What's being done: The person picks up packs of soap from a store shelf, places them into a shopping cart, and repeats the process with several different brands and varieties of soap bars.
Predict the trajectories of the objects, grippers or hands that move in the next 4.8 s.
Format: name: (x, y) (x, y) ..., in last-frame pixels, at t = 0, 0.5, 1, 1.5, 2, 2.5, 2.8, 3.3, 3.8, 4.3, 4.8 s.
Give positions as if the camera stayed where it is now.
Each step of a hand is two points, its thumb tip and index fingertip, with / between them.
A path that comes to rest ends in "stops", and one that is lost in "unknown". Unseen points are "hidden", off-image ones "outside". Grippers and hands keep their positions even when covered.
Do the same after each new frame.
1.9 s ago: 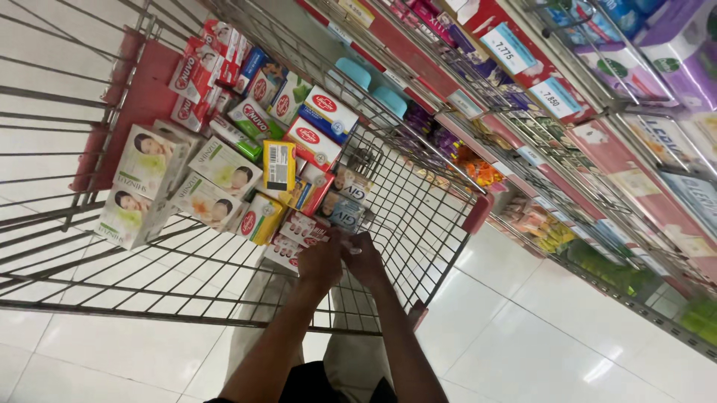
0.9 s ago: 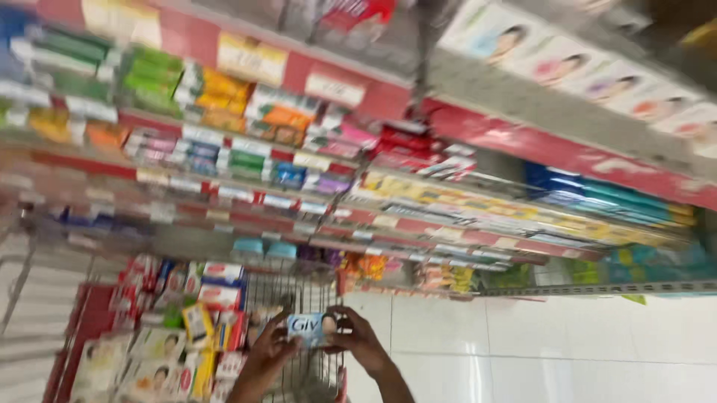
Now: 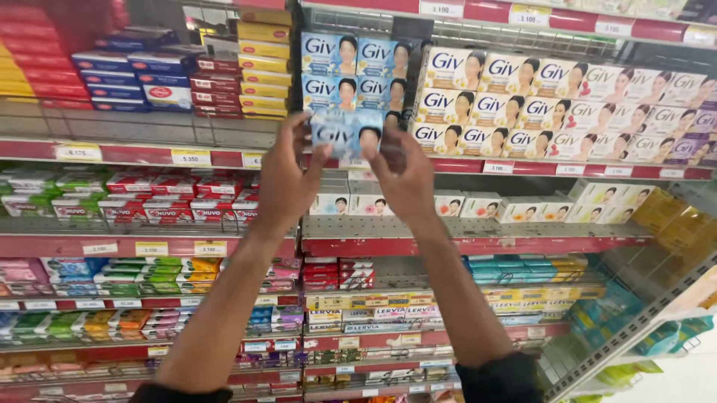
blue Giv soap box: (347, 135) (334, 50) (335, 52) (327, 50) stops
blue Giv soap box: hidden hidden hidden hidden hidden hidden outside outside outside (302, 386) (342, 193)
left hand: (330, 145)/(307, 119) (318, 53)/(309, 34) (313, 55)/(306, 38) (306, 61)/(292, 42) (236, 390)/(233, 372) outside outside outside outside (285, 393)/(277, 373) (322, 201)/(302, 164)
right hand: (366, 154)/(380, 136) (357, 59)/(369, 49) (357, 64)/(367, 59) (359, 92)/(375, 76) (316, 363)/(315, 358) outside outside outside outside (317, 384)/(316, 371) (357, 208)/(379, 174)

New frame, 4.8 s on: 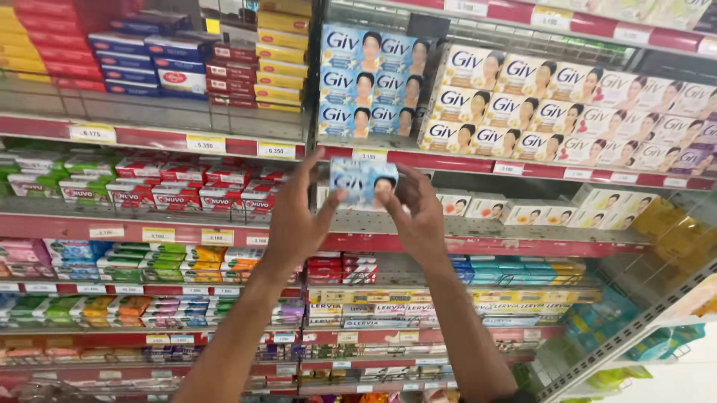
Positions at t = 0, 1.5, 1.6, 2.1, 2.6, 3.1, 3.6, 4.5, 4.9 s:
blue Giv soap box: (363, 184) (342, 121) (342, 120) (348, 117) stops
blue Giv soap box: hidden hidden hidden hidden hidden outside outside (306, 309) (362, 104)
left hand: (345, 190)/(324, 153) (326, 124)/(317, 93) (325, 123)/(317, 93) (326, 159)/(307, 108) outside outside outside (290, 325)/(286, 301) (341, 113)/(330, 82)
right hand: (375, 198)/(396, 167) (355, 130)/(364, 116) (355, 128)/(365, 116) (387, 161)/(395, 154) outside outside outside (324, 325)/(337, 289) (376, 125)/(399, 92)

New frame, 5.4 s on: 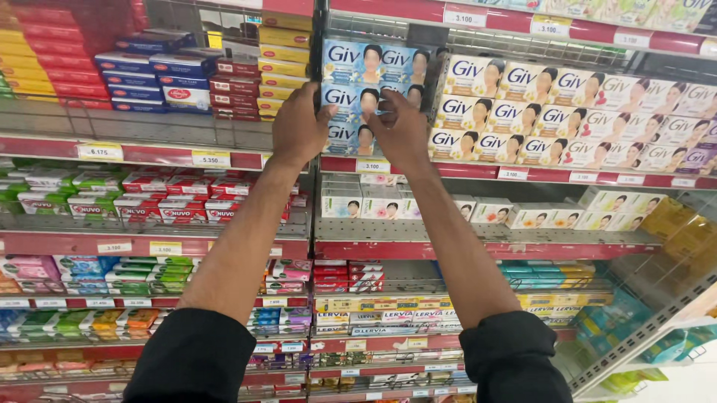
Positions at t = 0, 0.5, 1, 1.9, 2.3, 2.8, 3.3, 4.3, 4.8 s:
blue Giv soap box: (350, 101) (347, 101) (362, 82) stops
blue Giv soap box: hidden hidden hidden outside outside outside outside (379, 127) (380, 13)
left hand: (336, 104)/(321, 90) (337, 106)/(317, 88) (315, 186)/(294, 146) outside outside outside outside (348, 126)/(334, 104) (356, 16)/outside
right hand: (365, 114)/(381, 93) (361, 112)/(372, 98) (368, 214)/(373, 204) outside outside outside outside (403, 147)/(416, 125) (409, 20)/(421, 12)

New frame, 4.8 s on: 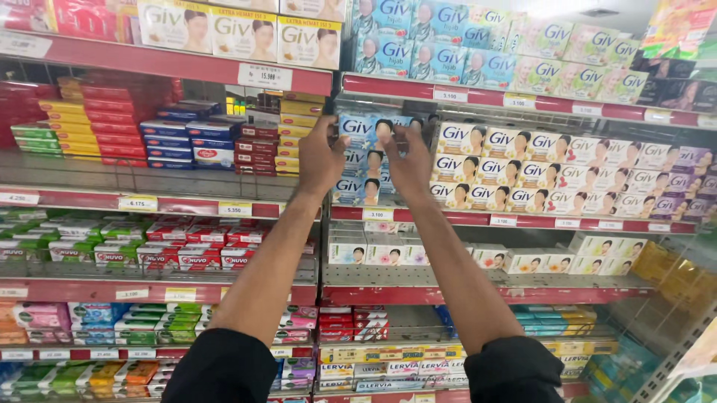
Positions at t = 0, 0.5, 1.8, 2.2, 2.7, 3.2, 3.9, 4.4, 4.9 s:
blue Giv soap box: hidden hidden hidden hidden outside outside outside (407, 248) (416, 192)
left hand: (349, 134)/(340, 118) (340, 136)/(332, 122) outside outside outside outside outside (392, 273)/(378, 242) (412, 221)/(391, 186)
right hand: (385, 136)/(393, 129) (378, 137)/(385, 131) outside outside outside outside outside (426, 252)/(437, 240) (430, 201)/(442, 193)

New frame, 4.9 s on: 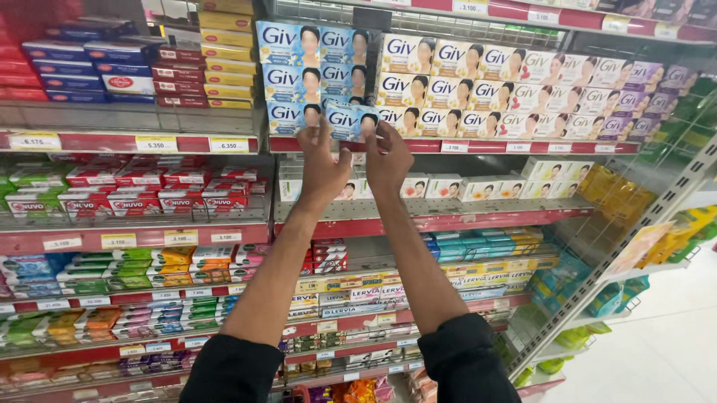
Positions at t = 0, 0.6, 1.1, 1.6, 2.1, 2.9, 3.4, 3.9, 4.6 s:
left hand: (347, 153)/(324, 116) (346, 161)/(324, 119) (347, 165)/(324, 124) (342, 163)/(321, 123) (336, 166)/(314, 127) outside outside outside outside
right hand: (367, 131)/(379, 122) (357, 129)/(370, 123) (353, 128)/(367, 127) (352, 127)/(366, 129) (350, 131)/(362, 131) outside outside outside outside

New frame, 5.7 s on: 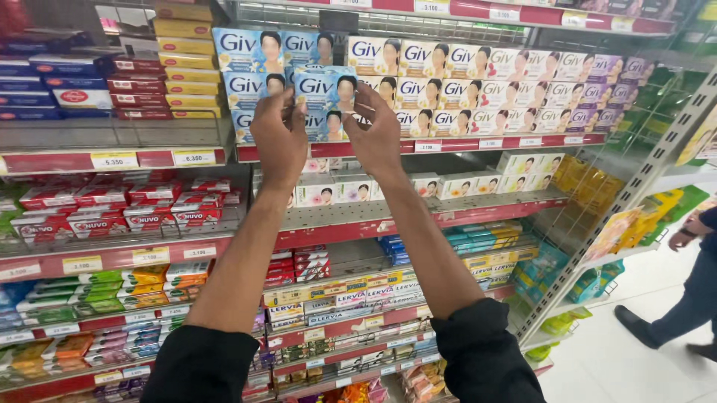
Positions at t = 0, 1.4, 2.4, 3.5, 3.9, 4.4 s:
left hand: (301, 104)/(292, 87) (303, 119)/(291, 106) outside outside outside outside
right hand: (346, 118)/(358, 84) (343, 113)/(344, 105) outside outside outside outside

